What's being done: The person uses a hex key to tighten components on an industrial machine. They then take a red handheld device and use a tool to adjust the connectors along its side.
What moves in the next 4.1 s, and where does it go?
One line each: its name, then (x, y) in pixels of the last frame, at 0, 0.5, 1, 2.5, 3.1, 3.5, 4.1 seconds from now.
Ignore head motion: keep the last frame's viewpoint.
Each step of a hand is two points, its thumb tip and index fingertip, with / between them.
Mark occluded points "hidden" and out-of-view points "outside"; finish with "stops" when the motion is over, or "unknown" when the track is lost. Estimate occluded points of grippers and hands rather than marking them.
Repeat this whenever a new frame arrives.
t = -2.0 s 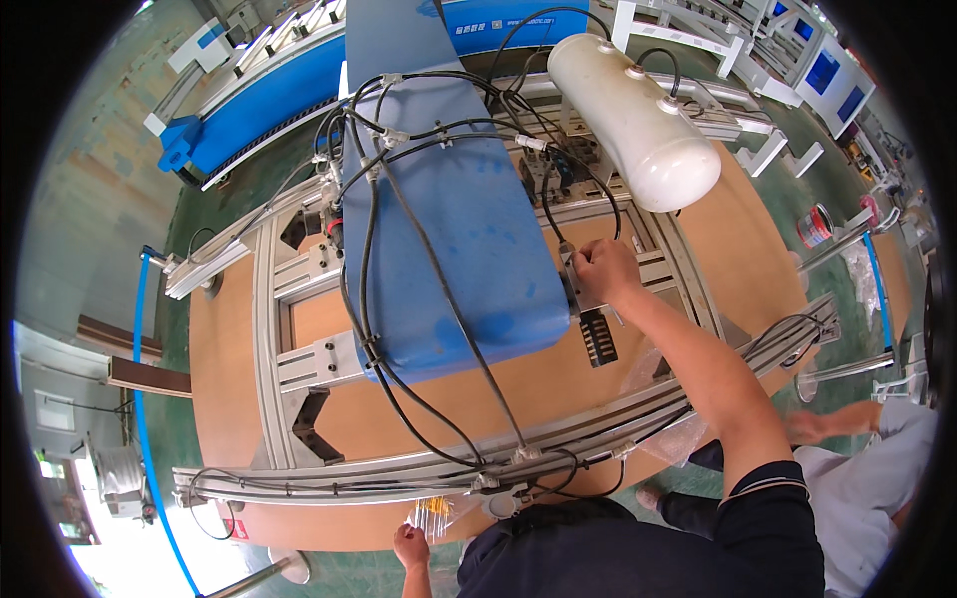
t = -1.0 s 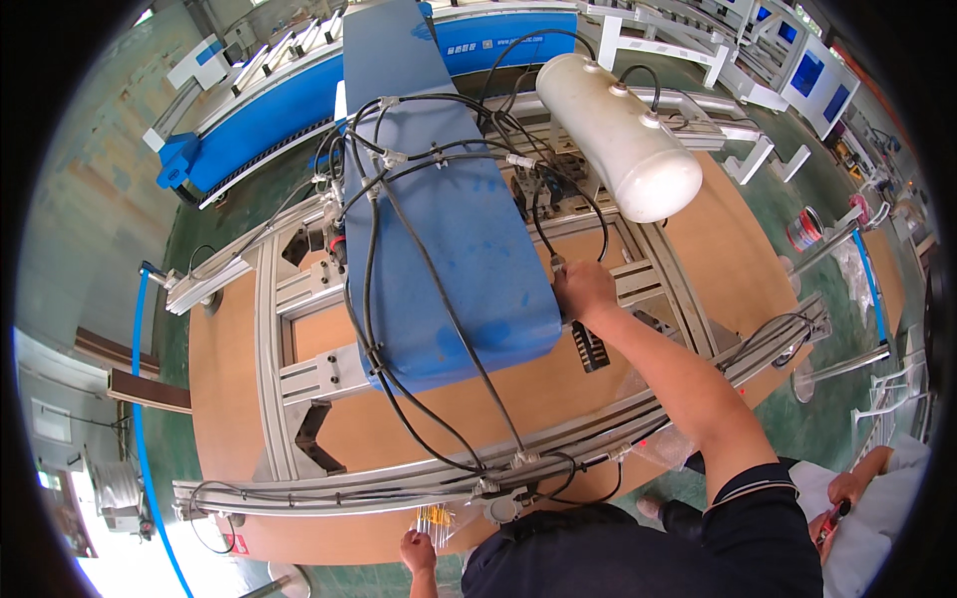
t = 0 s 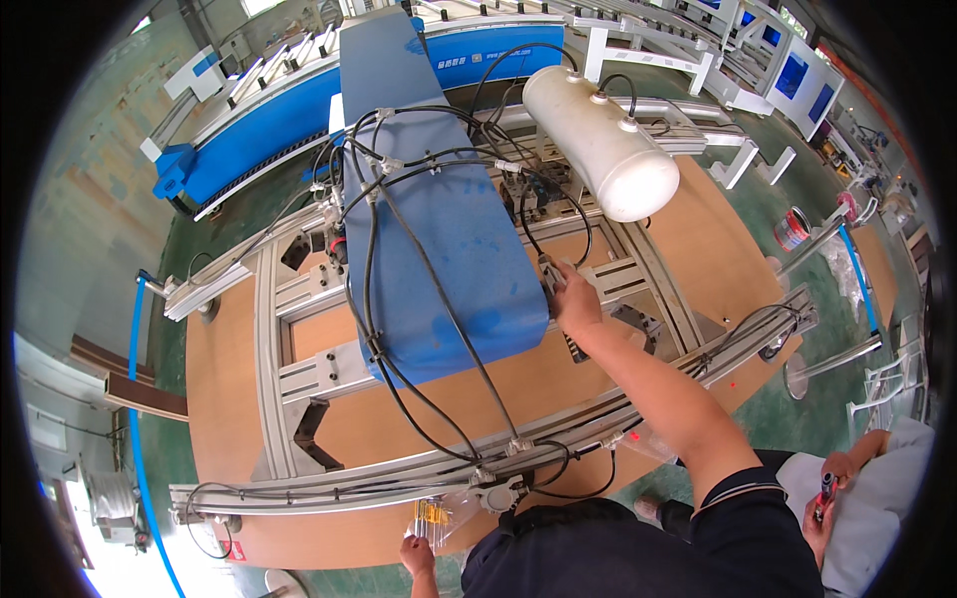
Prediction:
silver hex key: hidden hidden (584, 261) (550, 266) (555, 280) (539, 281) (554, 281)
left hand: (420, 539)/(417, 536) (416, 539)/(412, 537) (405, 551)/(402, 552) (533, 295)/(530, 275) (555, 267)/(544, 265) (534, 260)/(517, 270) (574, 280)/(555, 290)
right hand: (558, 292)/(553, 268) (562, 300)/(551, 264) (597, 262)/(574, 248) (556, 263)/(547, 261) (546, 284)/(544, 276) (545, 290)/(551, 281) (546, 291)/(552, 284)

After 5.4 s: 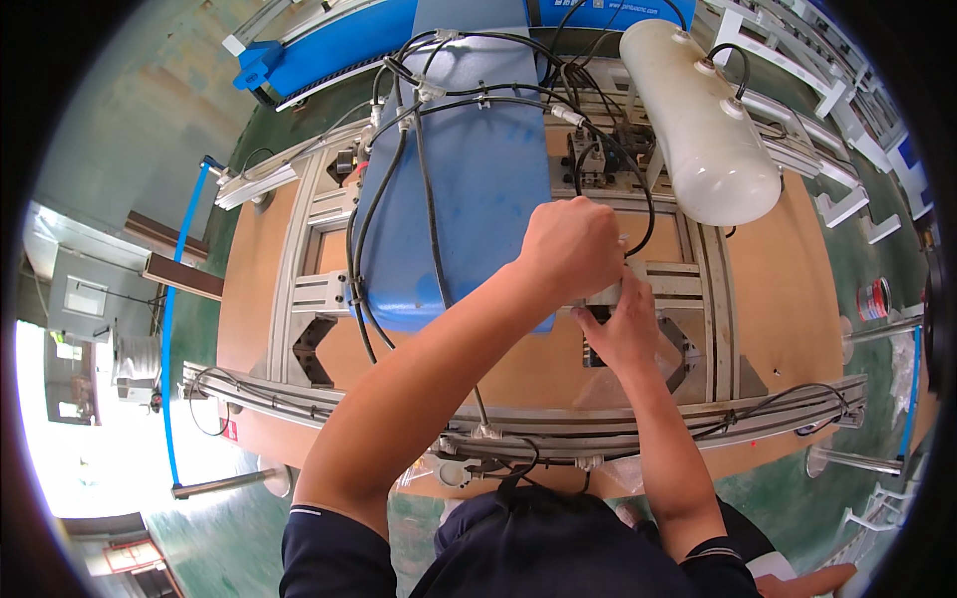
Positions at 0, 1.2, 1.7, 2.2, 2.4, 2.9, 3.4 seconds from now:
left hand: (617, 246)/(589, 258) (610, 277)/(600, 267) (621, 237)/(602, 215) (618, 243)/(591, 258) (612, 235)/(603, 222) (612, 256)/(592, 261) (612, 330)/(600, 330)
right hand: (589, 307)/(622, 272) (605, 277)/(598, 270) (607, 273)/(600, 267) (598, 277)/(596, 270) (604, 276)/(593, 269) (601, 273)/(603, 263) (611, 269)/(605, 264)

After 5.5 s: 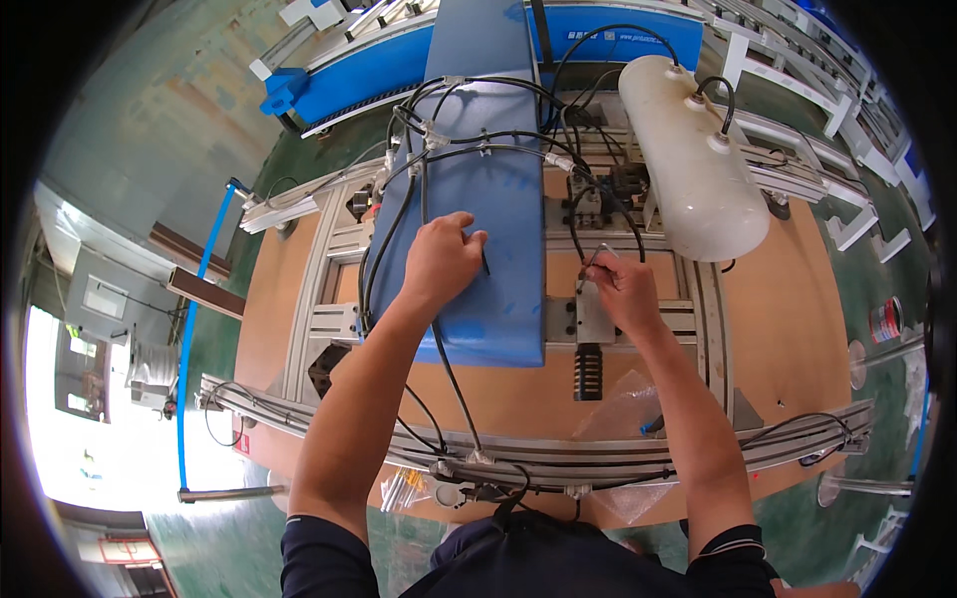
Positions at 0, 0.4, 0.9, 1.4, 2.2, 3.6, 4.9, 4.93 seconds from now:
silver hex key: (597, 256) (592, 260) (586, 266) hidden hidden hidden (437, 203) (436, 206)
black bolt: (484, 262) hidden hidden hidden hidden hidden (464, 259) (464, 259)
left hand: (480, 233)/(471, 225) (584, 268)/(577, 257) (586, 232)/(576, 234) (586, 262)/(588, 261) (575, 268)/(570, 264) (548, 269)/(530, 264) (435, 155)/(425, 194) (427, 158)/(422, 196)
right hand: (592, 269)/(590, 264) (588, 271)/(586, 269) (588, 274)/(586, 269) (590, 273)/(586, 266) (569, 281)/(568, 275) (542, 290)/(531, 272) (555, 250)/(548, 247) (553, 241)/(545, 238)

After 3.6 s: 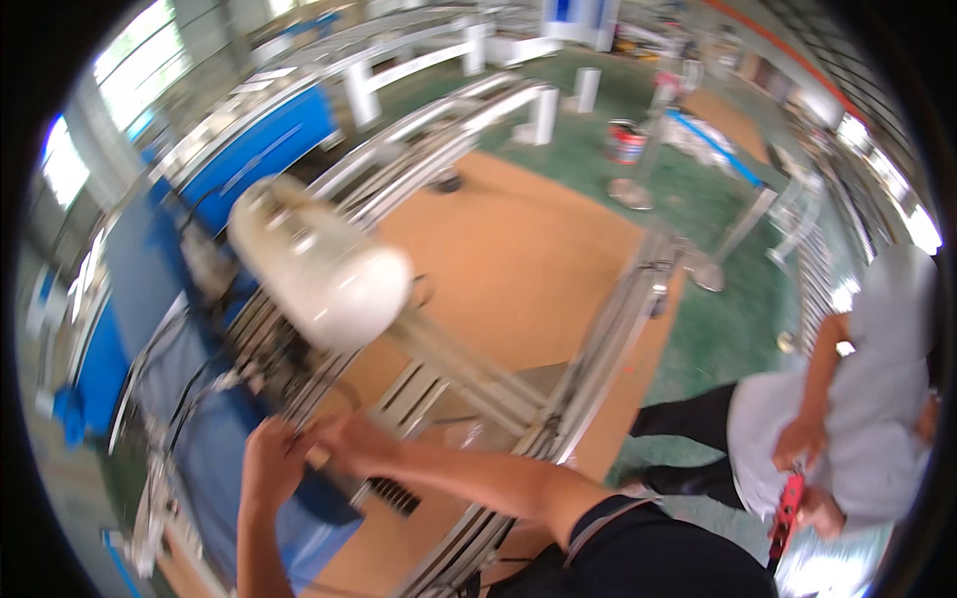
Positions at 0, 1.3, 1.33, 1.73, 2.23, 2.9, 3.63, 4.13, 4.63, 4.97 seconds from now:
silver hex key: hidden (197, 482) (200, 482) (237, 495) (269, 505) (265, 509) (260, 516) (258, 517) hidden hidden
silver valve block with black silencer: (363, 478) (363, 478) (363, 478) (363, 478) (338, 461) (388, 395) (392, 395) (401, 393) stops
black bolt: hidden (301, 436) (295, 433) (245, 464) stops
left hand: (312, 439)/(298, 447) (166, 454)/(188, 478) (166, 457)/(190, 479) (223, 470)/(228, 489) (225, 471)/(218, 474) (220, 475)/(213, 476) (221, 479)/(216, 480) (218, 479)/(213, 480) (205, 456)/(208, 456) (201, 439)/(185, 427)
right hand: (331, 448)/(311, 445) (306, 418)/(301, 419) (299, 414)/(293, 416) (247, 412)/(249, 399) (371, 459)/(373, 418) (429, 392)/(414, 354) (438, 407)/(411, 355) (456, 496)/(444, 482) outside outside

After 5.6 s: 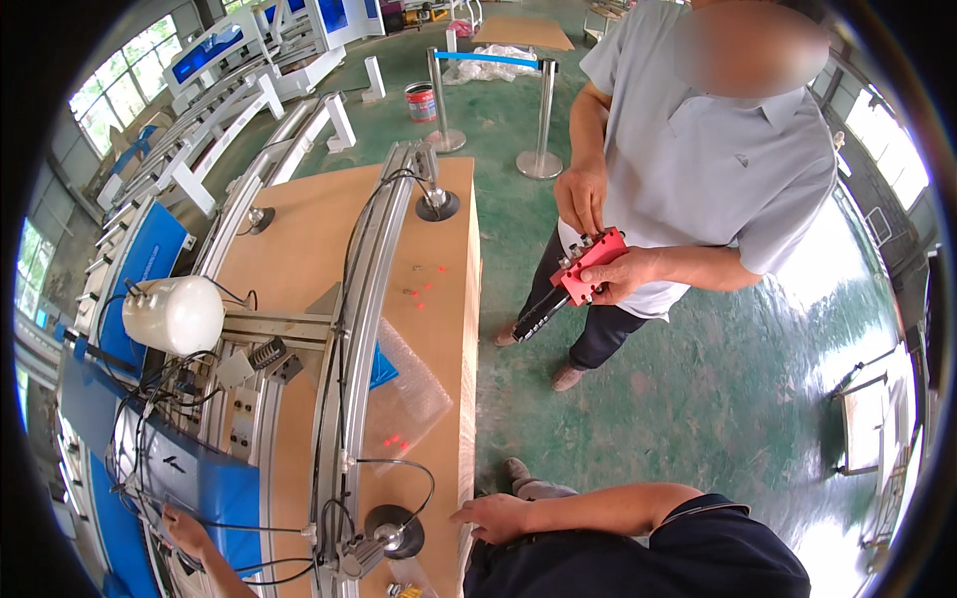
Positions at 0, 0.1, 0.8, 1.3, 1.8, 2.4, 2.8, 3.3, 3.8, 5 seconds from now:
right hand: (476, 535)/(454, 521) (477, 532)/(456, 520) (466, 519)/(449, 508) (466, 519)/(452, 509) (463, 517)/(452, 512) (471, 514)/(457, 505) (470, 513)/(458, 506) (467, 513)/(456, 506) (477, 518)/(464, 511) (468, 545)/(455, 539)

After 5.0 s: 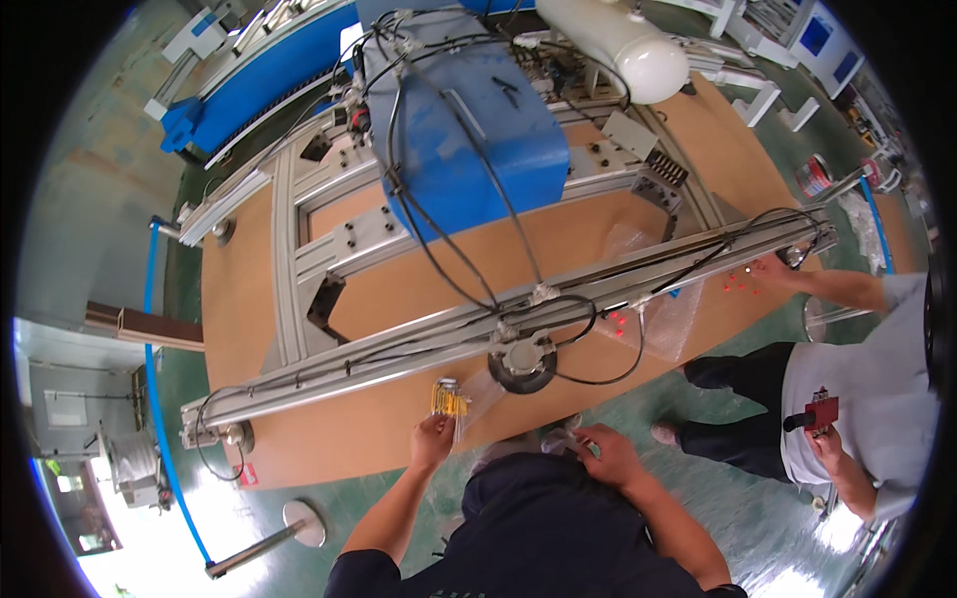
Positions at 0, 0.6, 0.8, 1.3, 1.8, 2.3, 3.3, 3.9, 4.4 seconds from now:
silver hex key: (464, 112) (464, 112) (464, 112) (557, 157) (651, 219) (740, 435) (781, 431) (780, 412) (753, 411)
red valve block with black tube: (819, 414) (819, 414) (819, 414) (819, 414) (819, 414) (819, 414) (794, 338) (851, 346) (850, 360)
left hand: (452, 419)/(450, 423) (451, 439)/(448, 444) (460, 468)/(455, 473) (473, 485)/(470, 488) (487, 447)/(481, 440) (680, 376)/(668, 377) (749, 353)/(743, 339) (778, 366)/(777, 321) (754, 375)/(742, 307)
right hand: (581, 448)/(579, 432) (633, 288)/(631, 278) (613, 237)/(609, 228) (446, 126)/(449, 118) (646, 274)/(646, 251) (732, 439)/(726, 435) (781, 423)/(778, 423) (778, 424)/(776, 429) (745, 425)/(733, 437)

